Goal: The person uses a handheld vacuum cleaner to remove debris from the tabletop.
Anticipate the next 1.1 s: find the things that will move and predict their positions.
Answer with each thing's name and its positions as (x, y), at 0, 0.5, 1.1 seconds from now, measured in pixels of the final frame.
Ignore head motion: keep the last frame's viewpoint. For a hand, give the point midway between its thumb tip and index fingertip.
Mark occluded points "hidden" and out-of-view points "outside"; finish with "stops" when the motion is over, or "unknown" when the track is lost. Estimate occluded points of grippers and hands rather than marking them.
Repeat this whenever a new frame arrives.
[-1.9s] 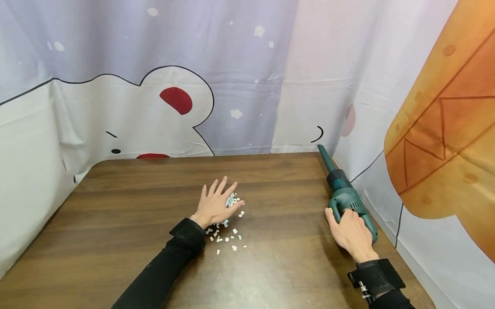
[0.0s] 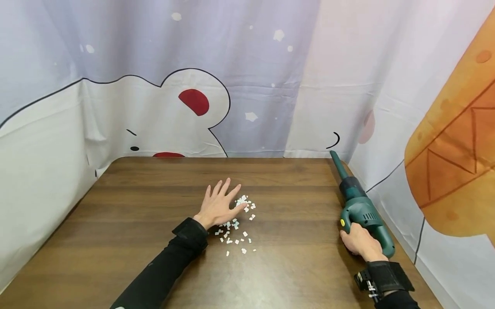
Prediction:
dark green handheld vacuum cleaner: (359, 207) (360, 208) (366, 197)
right hand: (350, 237) (351, 233) (353, 222)

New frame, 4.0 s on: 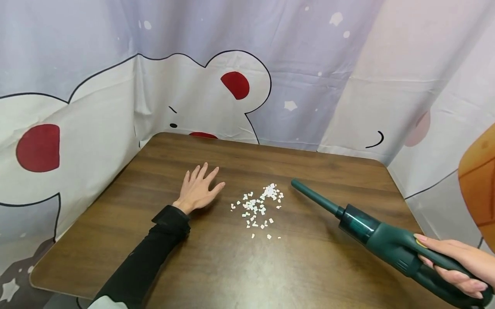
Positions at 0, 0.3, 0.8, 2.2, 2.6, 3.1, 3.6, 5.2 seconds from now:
dark green handheld vacuum cleaner: (386, 241) (389, 250) (385, 250) (364, 236) (366, 236) (375, 245) (369, 243) hidden
right hand: (428, 257) (432, 264) (428, 265) (404, 249) (407, 250) (414, 259) (411, 257) unknown

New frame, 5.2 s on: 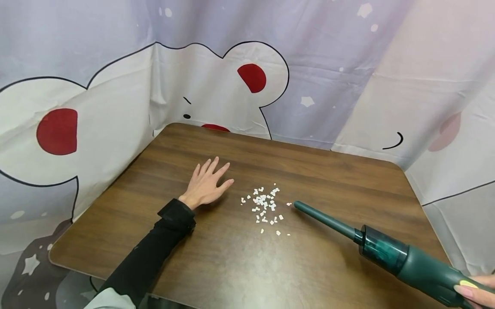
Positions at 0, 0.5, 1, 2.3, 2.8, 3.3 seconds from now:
dark green handheld vacuum cleaner: hidden hidden (396, 255) (368, 234) hidden hidden

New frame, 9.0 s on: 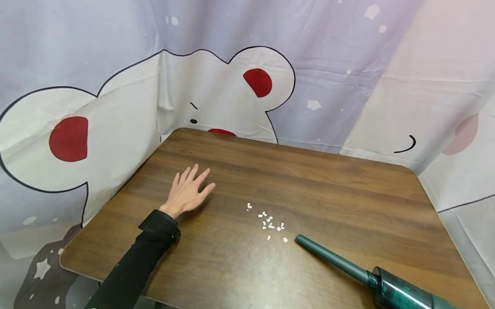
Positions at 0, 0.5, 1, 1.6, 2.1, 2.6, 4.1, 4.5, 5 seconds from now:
dark green handheld vacuum cleaner: hidden hidden (384, 282) (378, 270) (381, 275) (383, 279) (355, 229) (362, 217) (359, 213)

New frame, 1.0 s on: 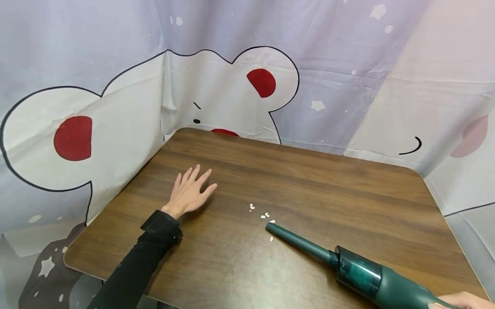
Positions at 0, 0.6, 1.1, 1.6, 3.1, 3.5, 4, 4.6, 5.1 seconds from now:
dark green handheld vacuum cleaner: (388, 286) (383, 274) (385, 279) (388, 283) (359, 231) (367, 220) (363, 216) (360, 214) hidden
right hand: outside (427, 305) unknown

